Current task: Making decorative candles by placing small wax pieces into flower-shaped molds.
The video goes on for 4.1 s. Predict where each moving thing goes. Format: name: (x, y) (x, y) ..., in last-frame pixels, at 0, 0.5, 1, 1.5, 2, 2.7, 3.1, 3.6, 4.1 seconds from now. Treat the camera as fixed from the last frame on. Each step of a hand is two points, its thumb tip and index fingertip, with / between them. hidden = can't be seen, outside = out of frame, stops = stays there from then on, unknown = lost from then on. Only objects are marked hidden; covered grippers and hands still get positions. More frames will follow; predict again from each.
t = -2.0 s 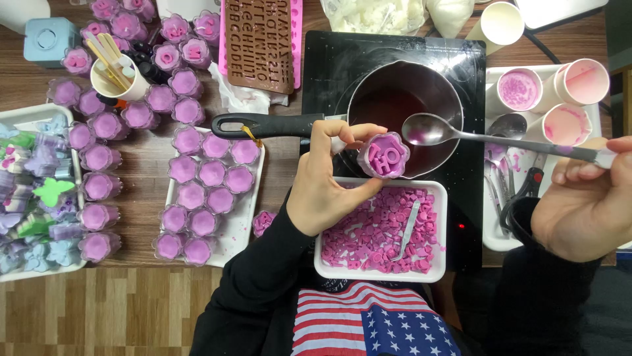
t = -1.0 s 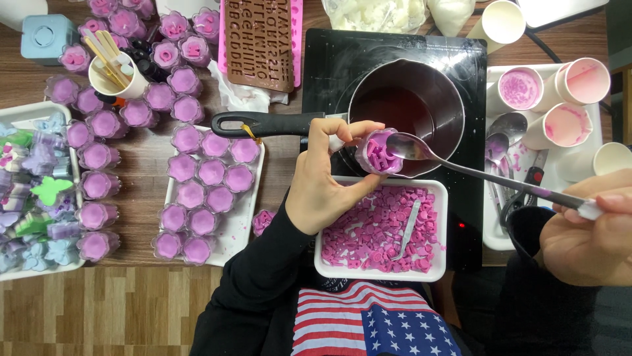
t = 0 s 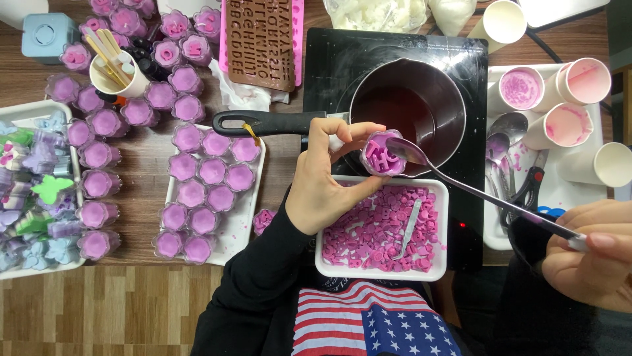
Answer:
long metal spoon: (481, 194) (519, 136) (473, 141) (449, 147) (483, 134) (505, 139) (501, 148) (503, 129) (447, 126)
purple flower candle with wax letters: (384, 153) (379, 150) (373, 148) (372, 145) (370, 145) (378, 144) (379, 145) (378, 146) (353, 154)
left hand: (385, 175)/(352, 136) (377, 170)/(343, 141) (367, 167)/(340, 137) (370, 163)/(345, 133) (369, 162)/(344, 131) (383, 165)/(346, 134) (388, 164)/(347, 133) (384, 166)/(342, 134) (361, 181)/(314, 145)
right hand: (587, 232)/(569, 246) outside/(614, 183) (545, 147)/(532, 145) (504, 141)/(493, 141) (560, 139)/(545, 140) (618, 169)/(599, 166) (620, 176)/(598, 176) (600, 148)/(585, 149) (494, 129)/(487, 127)

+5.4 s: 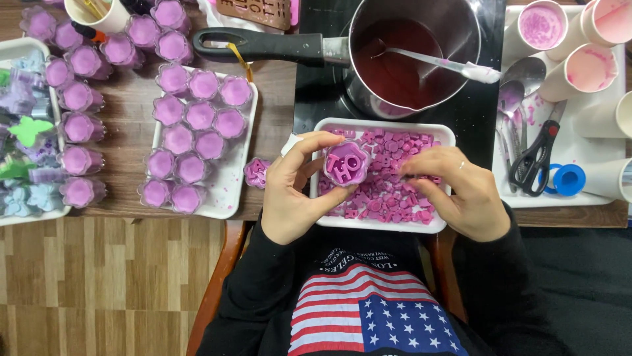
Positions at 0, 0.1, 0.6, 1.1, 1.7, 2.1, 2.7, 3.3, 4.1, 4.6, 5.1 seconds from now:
metal tweezers: (408, 176) (412, 171) (424, 173) (431, 188) (415, 189) (451, 182) (431, 188) (418, 187) (426, 172) (414, 162) (396, 157)
purple flower candle with wax letters: (346, 164) (345, 164) (340, 163) (350, 166) (352, 167) (351, 165) (352, 165) (348, 164) (348, 164) (335, 160) (323, 155)
left hand: (353, 189)/(341, 140) (353, 190)/(340, 141) (349, 188)/(332, 140) (357, 191)/(345, 143) (360, 191)/(348, 144) (357, 191)/(345, 142) (358, 190)/(346, 143) (356, 189)/(343, 143) (356, 188)/(342, 142) (346, 185)/(327, 139) (337, 181)/(315, 136)
right hand: (415, 182)/(411, 170) (414, 178)/(413, 161) (423, 180)/(423, 164) (427, 194)/(423, 186) (406, 197)/(404, 187) (439, 185)/(440, 177) (420, 192)/(415, 178) (411, 194)/(406, 181) (419, 181)/(415, 166) (405, 168)/(404, 153) (392, 165)/(392, 153)

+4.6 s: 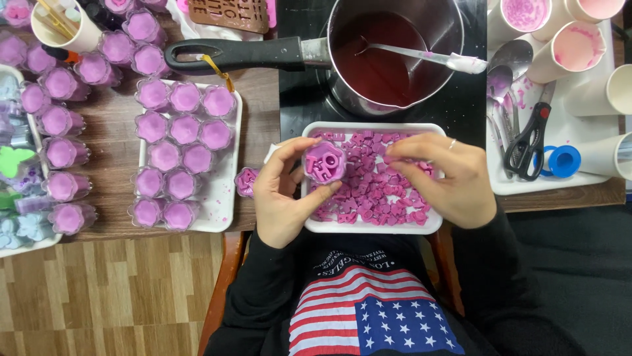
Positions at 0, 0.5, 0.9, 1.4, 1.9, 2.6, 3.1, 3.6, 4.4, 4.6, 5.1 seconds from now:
metal tweezers: (398, 160) (387, 156) (357, 173) (376, 175) (367, 180) (359, 181) (373, 172) (411, 159) (392, 160) (389, 160) (385, 166)
purple flower candle with wax letters: (324, 163) (311, 158) (317, 159) (316, 160) (318, 162) (319, 163) (317, 164) (341, 175) (350, 177) stops
left hand: (337, 187)/(314, 142) (328, 184)/(301, 140) (329, 182)/(306, 139) (329, 184)/(306, 141) (330, 185)/(306, 141) (332, 187)/(308, 142) (331, 187)/(307, 143) (348, 196)/(331, 153) (356, 194)/(336, 158) stops
right hand: (394, 165)/(392, 150) (381, 163)/(380, 151) (356, 181)/(348, 169) (375, 180)/(369, 169) (364, 188)/(360, 181) (361, 192)/(356, 183) (374, 179)/(369, 170) (402, 160)/(403, 152) (380, 159)/(382, 148) (378, 159)/(381, 149) (375, 164)/(376, 155)

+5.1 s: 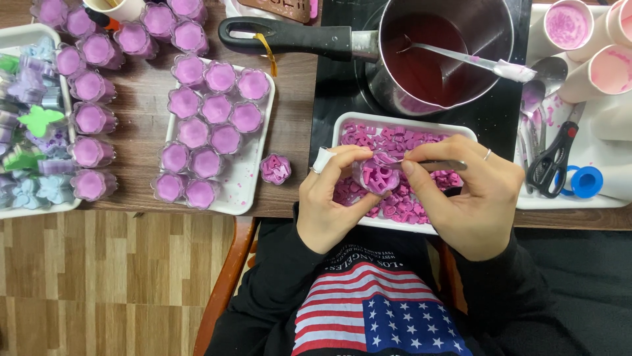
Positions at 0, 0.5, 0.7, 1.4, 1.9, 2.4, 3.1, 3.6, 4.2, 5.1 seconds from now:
metal tweezers: (420, 164) (424, 167) (426, 167) (419, 157) (445, 156) (447, 177) (456, 177) (454, 182) (427, 176) (382, 163)
purple flower candle with wax letters: (378, 174) (379, 176) (379, 176) (355, 160) (356, 160) (363, 172) (361, 181) (365, 178) (346, 173) (290, 144)
left hand: (382, 195)/(368, 153) (385, 197)/(372, 154) (385, 197)/(372, 154) (366, 181)/(348, 139) (366, 182)/(350, 139) (368, 194)/(353, 145) (366, 199)/(345, 144) (363, 199)/(357, 150) (349, 191)/(337, 146) (298, 156)/(270, 116)
right hand: (409, 161)/(413, 153) (410, 165)/(416, 156) (413, 164)/(420, 155) (415, 157)/(417, 149) (437, 157)/(442, 151) (436, 174)/(444, 167) (445, 174)/(455, 168) (441, 179)/(452, 172) (417, 180)/(424, 169) (376, 168)/(377, 157)

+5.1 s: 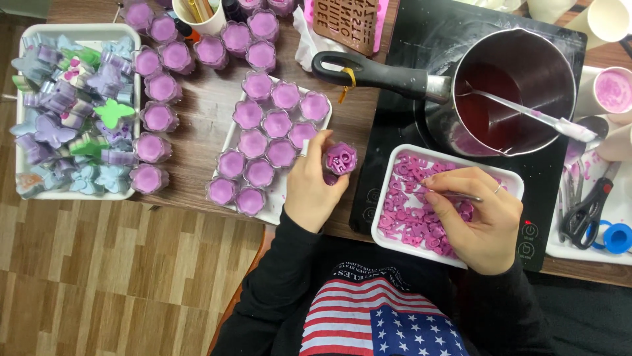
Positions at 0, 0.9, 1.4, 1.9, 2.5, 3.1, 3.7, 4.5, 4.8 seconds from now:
metal tweezers: (439, 190) (417, 191) (409, 195) (415, 196) (435, 195) (419, 207) (434, 207) stops
left hand: (346, 171)/(329, 131) (339, 181)/(328, 136) (346, 182)/(332, 140) (320, 191)/(313, 173) (346, 233)/(339, 217) (288, 230)/(274, 215) (242, 228)/(217, 211) (242, 225)/(223, 205) (246, 231)/(224, 198)
right hand: (428, 194)/(433, 184) (412, 195)/(407, 180) (401, 199)/(396, 183) (406, 205)/(406, 190) (430, 209)/(441, 206) (384, 219)/(394, 210) (251, 230)/(241, 210) (245, 227)/(236, 191) (249, 232)/(243, 191)

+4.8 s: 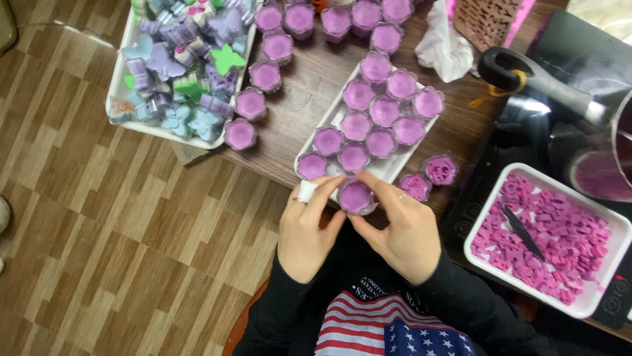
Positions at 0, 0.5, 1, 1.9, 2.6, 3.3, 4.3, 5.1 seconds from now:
metal tweezers: (521, 232) (521, 232) (521, 232) (547, 208) outside (594, 216) (606, 217) (595, 215)
plain purple flower candle: (354, 196) (465, 201) (539, 185) (525, 160) (528, 165) (528, 168) (527, 171) (518, 162)
left hand: (342, 213)/(338, 175) (461, 219)/(466, 172) (560, 210)/(556, 157) (548, 183)/(545, 134) (548, 189)/(550, 142) (545, 193)/(550, 145) (545, 195)/(549, 146) (539, 184)/(540, 137)
right hand: (352, 213)/(360, 172) (464, 226)/(497, 171) (607, 229)/(623, 206) (557, 209)/(566, 199) outside (604, 219)/outside (613, 216)/(626, 207) (605, 217)/(618, 208)

